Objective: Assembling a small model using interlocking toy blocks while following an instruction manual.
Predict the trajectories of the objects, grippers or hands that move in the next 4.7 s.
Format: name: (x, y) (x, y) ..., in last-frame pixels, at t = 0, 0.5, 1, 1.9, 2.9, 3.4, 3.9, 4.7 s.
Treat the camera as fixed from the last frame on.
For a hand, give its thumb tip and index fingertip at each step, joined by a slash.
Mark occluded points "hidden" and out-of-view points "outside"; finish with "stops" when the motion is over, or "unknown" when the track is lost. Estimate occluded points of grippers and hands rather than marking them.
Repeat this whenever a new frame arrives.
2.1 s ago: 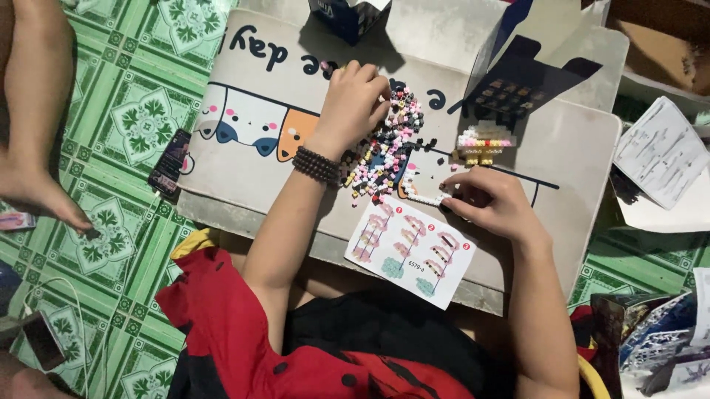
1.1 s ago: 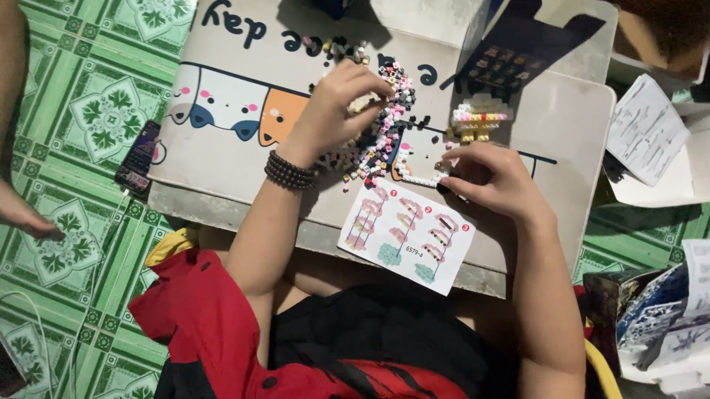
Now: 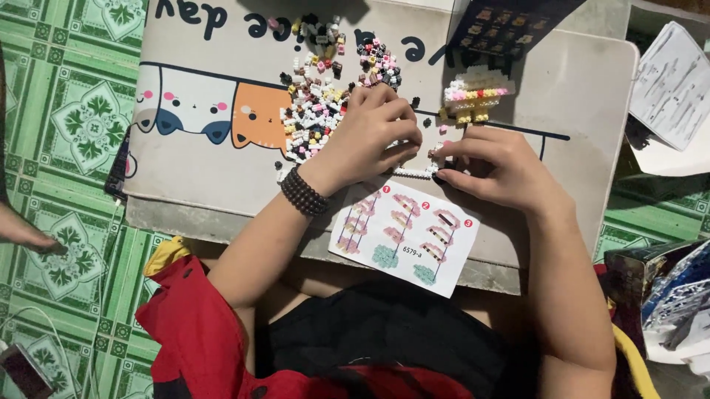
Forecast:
left hand: (418, 147)/(414, 142) (427, 152)/(420, 150) (429, 155)/(419, 153) (427, 153)/(417, 151) (424, 154)/(419, 152) (424, 153)/(417, 152) (427, 153)/(418, 151) (430, 160)/(426, 160)

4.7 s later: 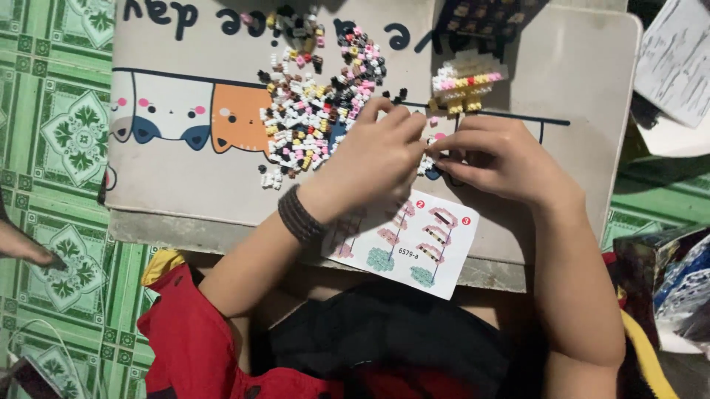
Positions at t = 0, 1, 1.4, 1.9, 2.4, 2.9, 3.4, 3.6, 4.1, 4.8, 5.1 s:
left hand: (420, 154)/(416, 155) (415, 158)/(416, 148) (409, 143)/(405, 137) (414, 145)/(409, 142) (416, 148)/(409, 144) (420, 146)/(405, 139) (419, 151)/(410, 147) (406, 152)/(402, 158) (339, 74)/(348, 72) (365, 64)/(357, 58) (395, 126)/(393, 123)

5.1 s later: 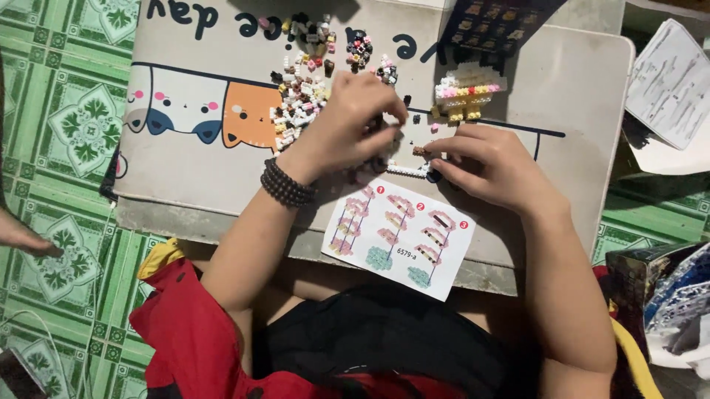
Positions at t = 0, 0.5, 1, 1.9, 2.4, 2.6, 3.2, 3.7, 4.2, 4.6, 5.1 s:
left hand: (399, 130)/(398, 127) (398, 162)/(405, 147) (401, 147)/(399, 138) (411, 148)/(401, 141) (410, 149)/(400, 142) (410, 148)/(400, 141) (408, 144)/(399, 139) (407, 146)/(401, 141) (409, 145)/(401, 140) (409, 142)/(407, 138) (398, 149)/(395, 148)
right hand: (434, 165)/(421, 152) (416, 152)/(418, 145) stops

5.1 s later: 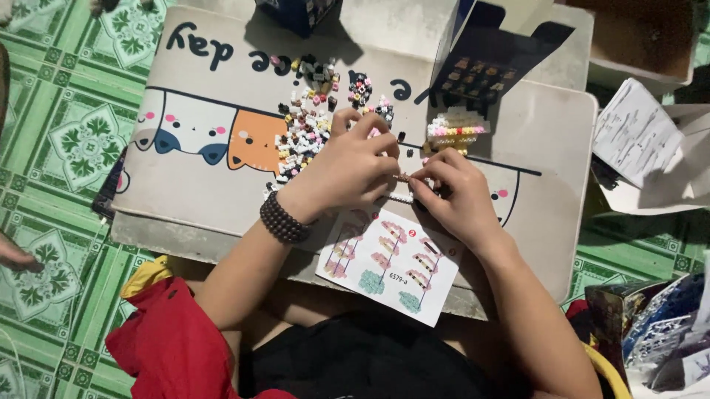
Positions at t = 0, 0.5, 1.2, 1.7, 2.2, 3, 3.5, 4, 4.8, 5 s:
left hand: (393, 179)/(390, 178) (396, 180)/(400, 179) (351, 114)/(362, 109) (366, 122)/(366, 118) (365, 121)/(368, 114) (418, 174)/(420, 170) (416, 180)/(417, 167) (394, 163)/(393, 159) (392, 179)/(388, 173) (394, 179)/(388, 174)
right hand: (413, 181)/(413, 178) (415, 179)/(415, 176) (411, 192)/(403, 180) (421, 179)/(413, 174) (422, 182)/(411, 172) (412, 179)/(415, 170) (417, 174)/(419, 172) (424, 171)/(424, 168) (418, 193)/(408, 189) (417, 193)/(409, 190)

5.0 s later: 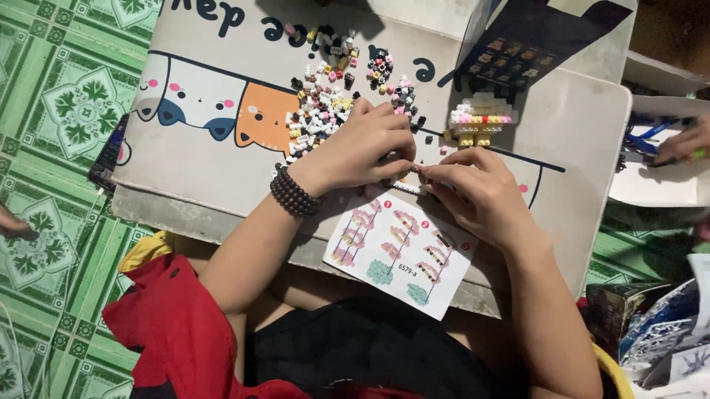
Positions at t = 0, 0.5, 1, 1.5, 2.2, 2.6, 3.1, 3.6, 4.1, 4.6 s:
left hand: (410, 165)/(405, 159) (411, 167)/(404, 161) (411, 165)/(406, 160) (398, 159)/(403, 162) (404, 173)/(409, 166) (447, 172)/(448, 162) (425, 144)/(415, 141) (419, 144)/(407, 147) (419, 149)/(406, 145) (412, 156)/(404, 144)
right hand: (434, 182)/(428, 178) (435, 184)/(428, 177) (434, 185)/(427, 178) (433, 183)/(430, 177) (428, 181)/(426, 171) (439, 167)/(436, 168) (502, 154)/(514, 170) (481, 166)/(494, 175) (460, 176)/(463, 176) (429, 173)/(435, 168)

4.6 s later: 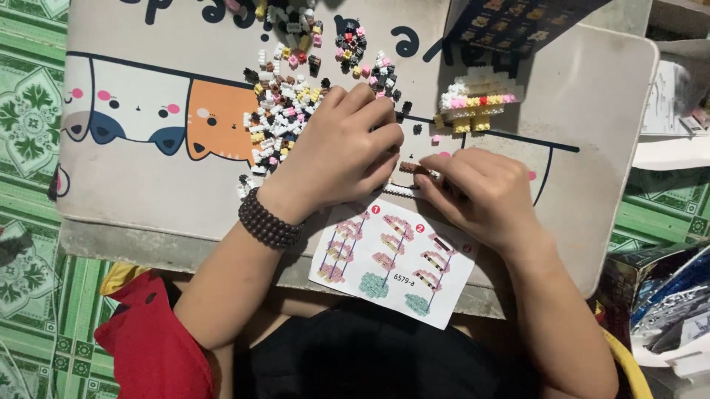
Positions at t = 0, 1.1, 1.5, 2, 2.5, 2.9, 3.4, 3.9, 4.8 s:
white block assembly: (404, 191) (397, 185) (398, 185) (403, 185) (391, 180) (390, 179) (390, 180) (397, 180) (407, 190)
small brown brick: (413, 167) (404, 159) (405, 160) (408, 159) (403, 158) (405, 156) (403, 156) (407, 158) (416, 170)
left hand: (398, 154)/(387, 141) (404, 155)/(393, 155) (406, 156)/(394, 154) (402, 175)/(389, 171) (266, 29)/(279, 24) (279, 68)/(282, 63) (291, 87)/(279, 84) (391, 143)/(385, 145) (391, 142)/(386, 142)
right hand: (419, 174)/(426, 168) (414, 163)/(412, 159) (415, 162)/(413, 158) (409, 166)/(414, 164) (409, 169)/(411, 163) (409, 167)/(409, 159) (407, 168)/(405, 158) (413, 165)/(411, 159) (425, 176)/(422, 170)

